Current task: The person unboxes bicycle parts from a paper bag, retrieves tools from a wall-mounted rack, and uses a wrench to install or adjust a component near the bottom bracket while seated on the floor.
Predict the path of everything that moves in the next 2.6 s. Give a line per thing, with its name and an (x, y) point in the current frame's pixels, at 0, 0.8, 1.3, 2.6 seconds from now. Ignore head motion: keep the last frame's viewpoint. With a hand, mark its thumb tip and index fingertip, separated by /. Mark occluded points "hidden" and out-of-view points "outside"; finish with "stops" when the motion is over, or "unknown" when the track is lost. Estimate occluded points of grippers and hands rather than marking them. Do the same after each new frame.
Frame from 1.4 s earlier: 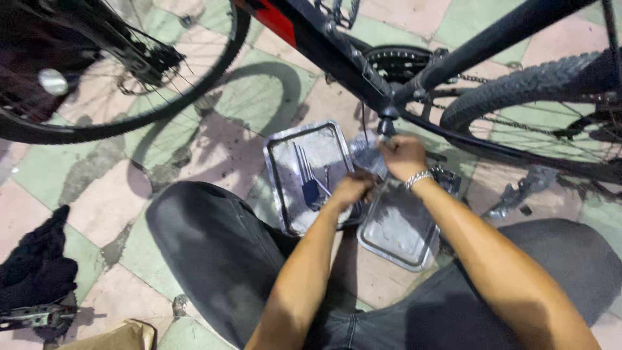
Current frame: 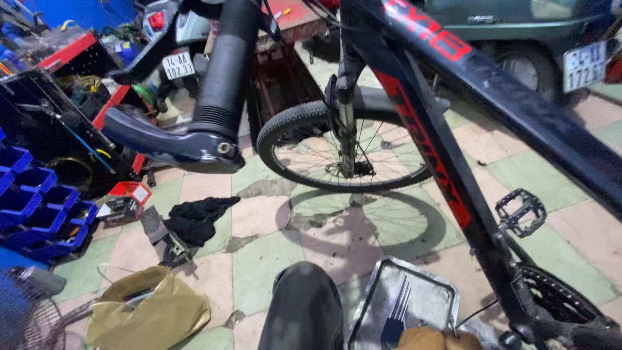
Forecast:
left hand: (445, 340)/(438, 336) outside outside outside
right hand: (436, 317)/(443, 322) outside outside outside

